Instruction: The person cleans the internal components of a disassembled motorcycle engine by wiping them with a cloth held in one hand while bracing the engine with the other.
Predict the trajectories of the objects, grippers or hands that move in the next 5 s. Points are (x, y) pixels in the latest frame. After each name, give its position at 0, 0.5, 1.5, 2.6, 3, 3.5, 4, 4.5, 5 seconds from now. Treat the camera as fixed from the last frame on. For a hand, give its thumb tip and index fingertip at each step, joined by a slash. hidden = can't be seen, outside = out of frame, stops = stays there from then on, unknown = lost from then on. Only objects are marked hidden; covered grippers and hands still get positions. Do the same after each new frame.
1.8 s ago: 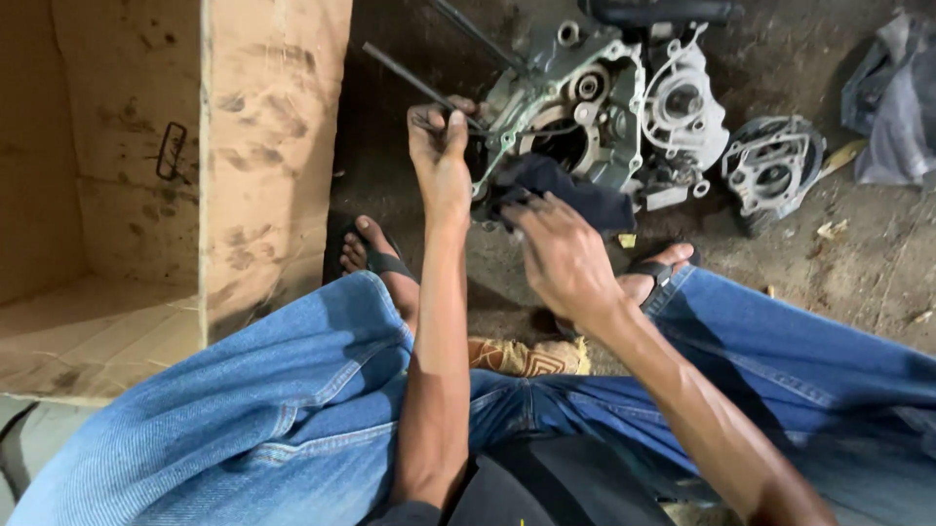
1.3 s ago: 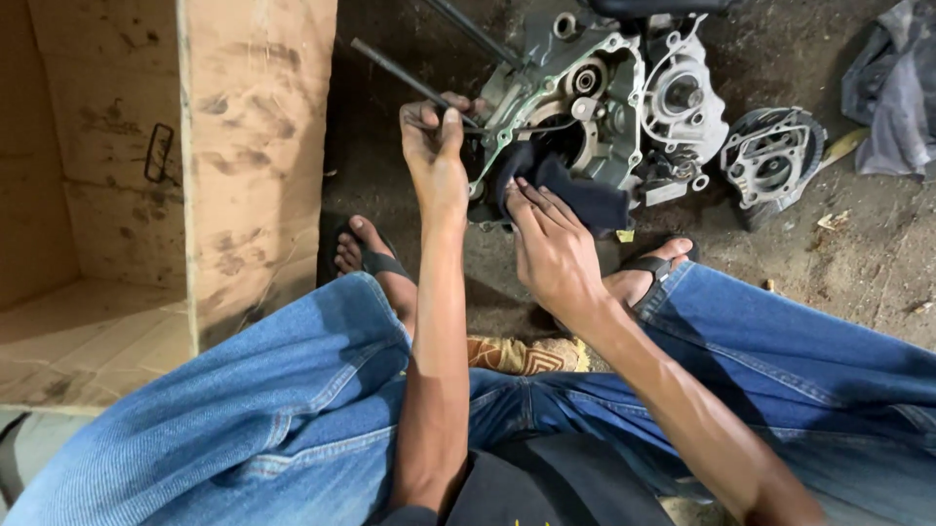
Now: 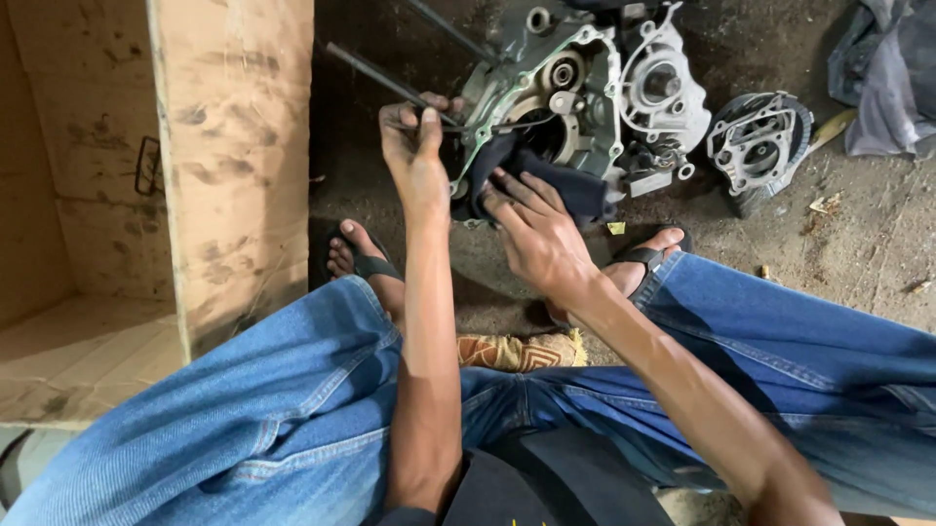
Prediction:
dark navy cloth: (548, 178) (553, 176) (548, 183) (587, 161) (560, 124) (590, 143) (563, 126) (531, 150) (526, 158)
right hand: (507, 225)/(490, 192) (480, 210)/(479, 183) (486, 207)/(484, 179) (626, 150)/(618, 121) (529, 173)/(556, 102) (579, 153)/(641, 92) (530, 173)/(543, 121) (535, 169)/(542, 115) (534, 173)/(539, 115)

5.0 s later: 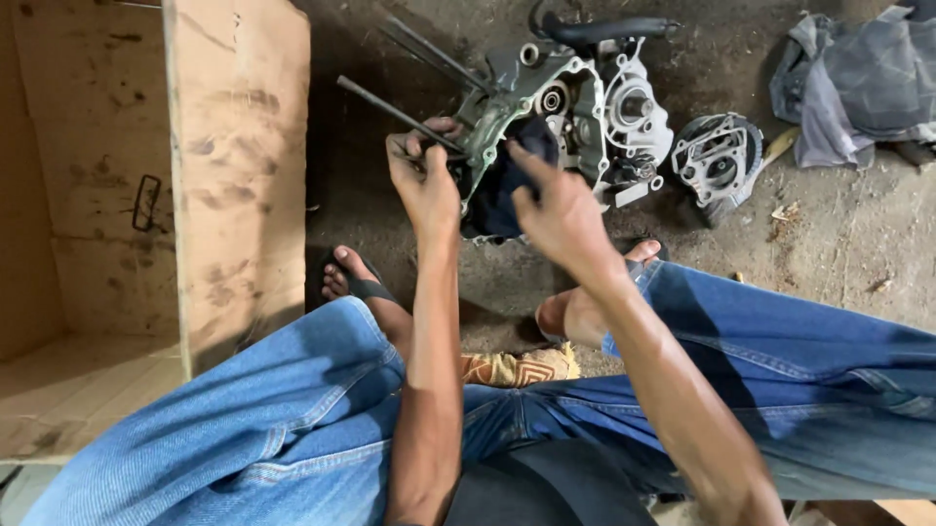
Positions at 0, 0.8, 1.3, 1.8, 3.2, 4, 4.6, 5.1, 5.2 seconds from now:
dark navy cloth: (515, 175) (528, 177) (612, 144) (559, 147) (547, 164) (632, 188) (581, 180) (573, 180) (571, 182)
left hand: (438, 145)/(419, 148) (441, 151)/(422, 153) (438, 146)/(421, 153) (439, 149)/(419, 154) (439, 151)/(420, 155) (462, 157)/(425, 132) (458, 86)/(389, 79) (469, 84)/(404, 87) (470, 86)/(404, 93)
right hand: (523, 188)/(524, 136) (538, 191)/(524, 130) (644, 169)/(643, 111) (539, 179)/(541, 128) (570, 170)/(558, 111) (687, 217)/(686, 194) (530, 217)/(527, 150) (520, 240)/(514, 172) (517, 244)/(511, 177)

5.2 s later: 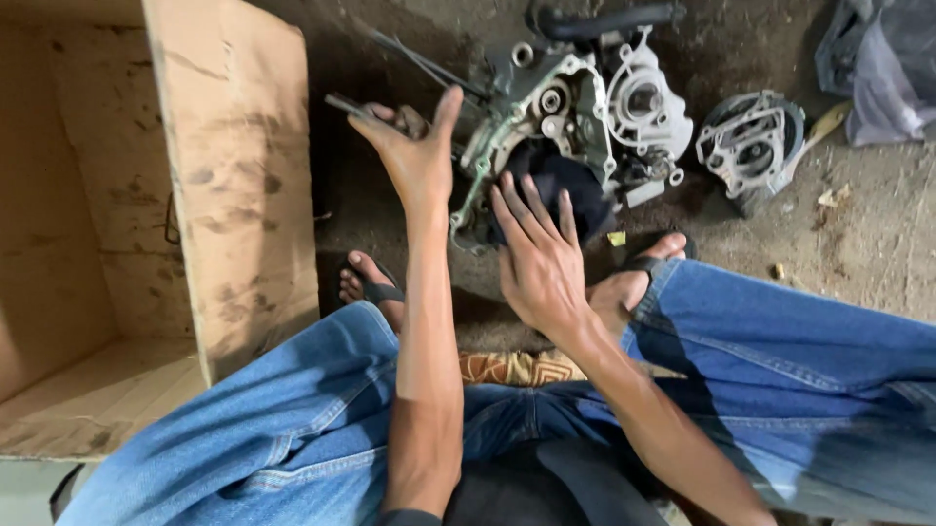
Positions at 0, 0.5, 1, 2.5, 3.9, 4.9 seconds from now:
dark navy cloth: (563, 187) (556, 183) (552, 184) (559, 173) (646, 161) (605, 158)
right hand: (511, 252)/(498, 185) (500, 241)/(501, 173) (499, 248)/(495, 180) (525, 219)/(496, 173) (752, 157)/(720, 147) (561, 188)/(565, 157)

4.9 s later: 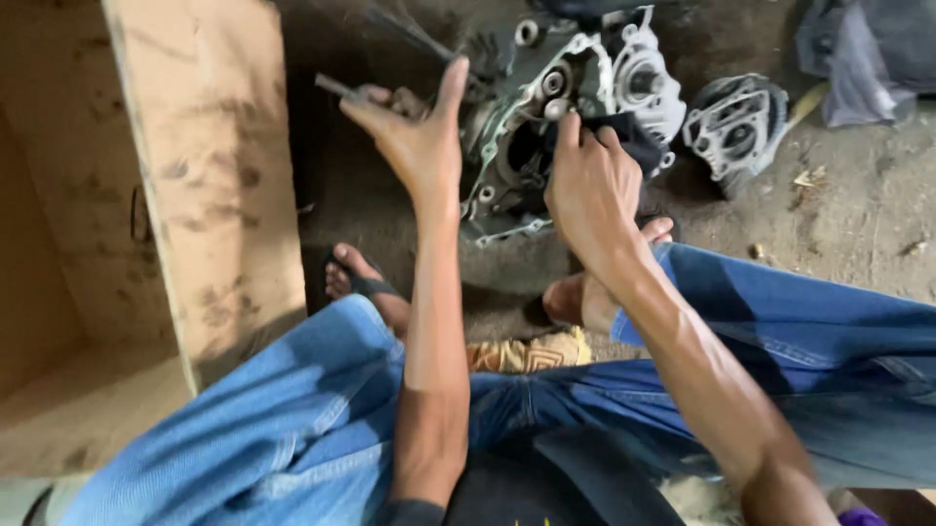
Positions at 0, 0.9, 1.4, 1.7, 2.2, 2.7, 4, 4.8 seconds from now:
dark navy cloth: (611, 142) (625, 152) (602, 146) (580, 163) (625, 174) (620, 158) (603, 146) (630, 151)
right hand: (566, 173)/(571, 140) (590, 186)/(600, 163) (580, 163)/(582, 138) (600, 142)/(597, 104) (651, 177)/(642, 145) (582, 169)/(588, 142) (588, 187)/(592, 143) (643, 174)/(643, 140)

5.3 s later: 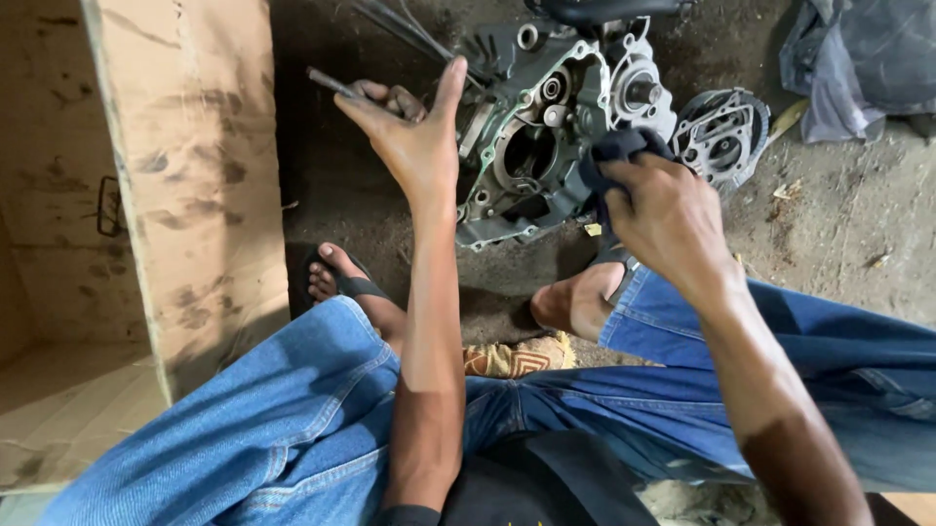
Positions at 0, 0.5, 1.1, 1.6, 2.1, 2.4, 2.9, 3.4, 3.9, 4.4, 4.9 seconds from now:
dark navy cloth: (617, 158) (593, 174) (592, 172) (584, 183) (603, 199) (596, 205) (648, 194) (585, 183) (570, 188) (565, 189) (605, 187)
left hand: (457, 66)/(382, 79) (452, 62)/(361, 68) (457, 66)/(381, 77) (455, 63)/(376, 79) (460, 66)/(387, 83) (463, 66)/(387, 78) (459, 73)/(368, 70) (457, 69)/(388, 86) (463, 67)/(379, 71) stops
right hand: (616, 190)/(607, 167) (575, 201)/(570, 183) (598, 205)/(580, 177) (591, 232)/(550, 196) (627, 241)/(603, 213) (578, 254)/(557, 206) (698, 184)/(687, 155) (524, 232)/(523, 211) (592, 170)/(592, 169) (559, 260)/(520, 227) (579, 231)/(568, 197)

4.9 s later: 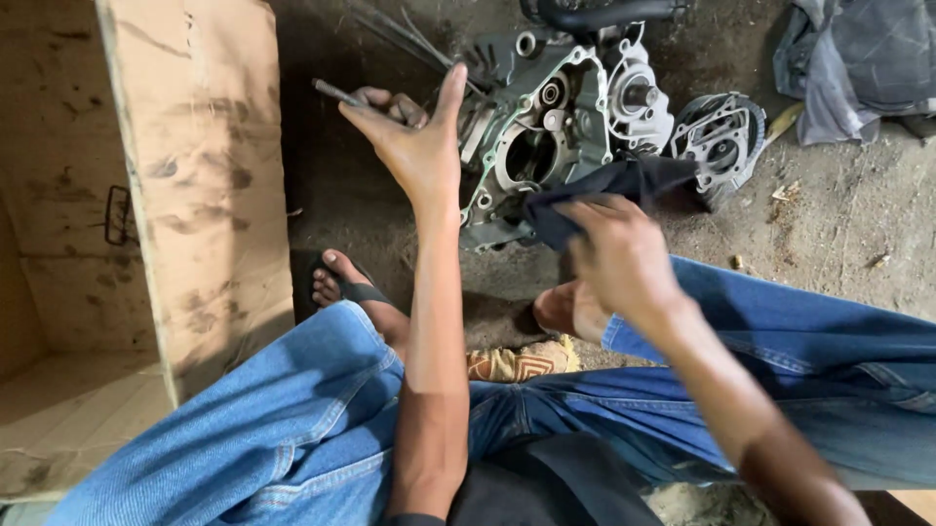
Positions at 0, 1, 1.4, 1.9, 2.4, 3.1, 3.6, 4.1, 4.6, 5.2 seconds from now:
dark navy cloth: (603, 193) (576, 209) (572, 209) (600, 207) (642, 164) (645, 179) (602, 186) (670, 167) (627, 161) (637, 150)
right hand: (577, 235)/(566, 203) (505, 236)/(505, 222) (517, 241)/(520, 206) (646, 191)/(652, 203) (575, 209)/(576, 155) (625, 240)/(622, 206) (579, 229)/(578, 198) (681, 207)/(661, 192) (572, 206)/(573, 187) (651, 170)/(642, 156)

